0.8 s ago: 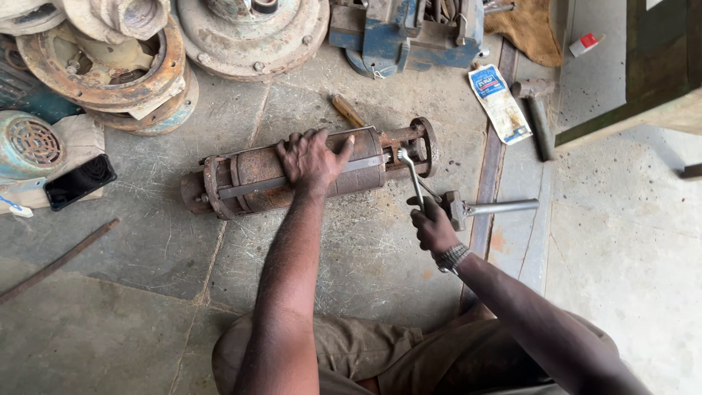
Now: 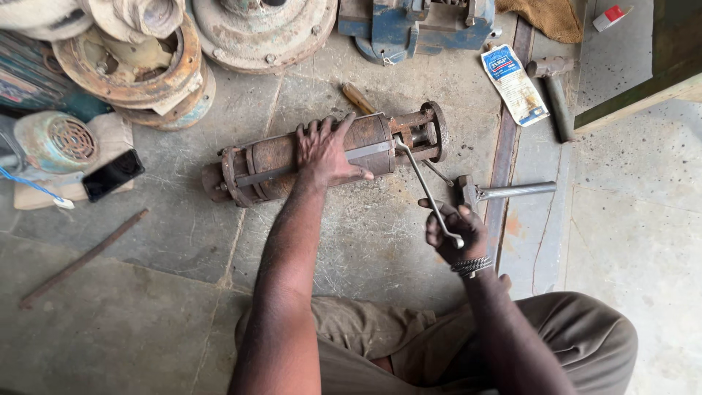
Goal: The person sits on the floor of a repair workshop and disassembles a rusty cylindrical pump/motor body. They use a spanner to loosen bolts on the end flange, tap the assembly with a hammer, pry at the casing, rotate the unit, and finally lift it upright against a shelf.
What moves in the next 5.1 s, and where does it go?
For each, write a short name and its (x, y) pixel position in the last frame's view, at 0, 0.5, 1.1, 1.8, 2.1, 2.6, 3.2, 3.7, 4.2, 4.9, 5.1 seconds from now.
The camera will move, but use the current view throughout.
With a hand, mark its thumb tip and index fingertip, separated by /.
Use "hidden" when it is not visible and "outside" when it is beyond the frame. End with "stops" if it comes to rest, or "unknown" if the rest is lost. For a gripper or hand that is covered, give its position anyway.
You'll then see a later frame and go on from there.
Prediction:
rusty cylindrical pump body: (325, 156) (320, 159) (325, 159) (330, 150) (326, 152) (323, 154) (327, 180) (332, 193) (338, 186) (361, 182) (365, 186)
silver ring spanner: (427, 191) (421, 196) (423, 187) (438, 173) (497, 144) (480, 100) stops
long screwdriver with amber handle: (369, 112) (369, 112) (369, 112) (369, 112) (369, 112) (369, 112) (381, 93) (399, 6) (453, 90) stops
left hand: (368, 180)/(349, 112) (373, 178)/(350, 115) (386, 177)/(357, 111) (389, 167)/(361, 101) (389, 168)/(362, 100) (387, 170)/(360, 104) (396, 201)/(373, 141) (408, 212)/(388, 167) (416, 202)/(385, 160) (247, 191)/(254, 219) (242, 196)/(256, 212)
right hand: (464, 208)/(427, 195) (501, 228)/(477, 186) (517, 234)/(483, 193) (434, 210)/(434, 191) (483, 173)/(495, 157) (434, 157)/(444, 151) (385, 112)/(388, 97) (387, 8)/(392, 1) (422, 107)/(430, 87) (475, 117)/(470, 128) (500, 117)/(491, 129)

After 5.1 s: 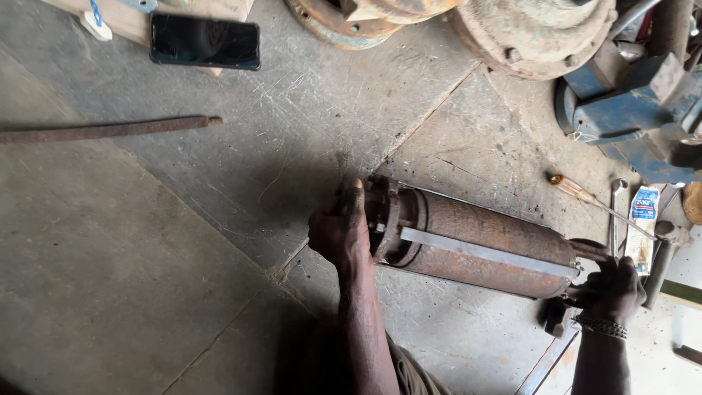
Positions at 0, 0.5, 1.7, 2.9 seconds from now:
rusty cylindrical pump body: (477, 246) (403, 249) (434, 248) outside
left hand: (357, 180)/(347, 199) (252, 215)/(252, 213) outside outside
right hand: (631, 262)/(611, 263) (584, 252)/(554, 247) (499, 209)/(496, 206) (526, 322)/(545, 266)

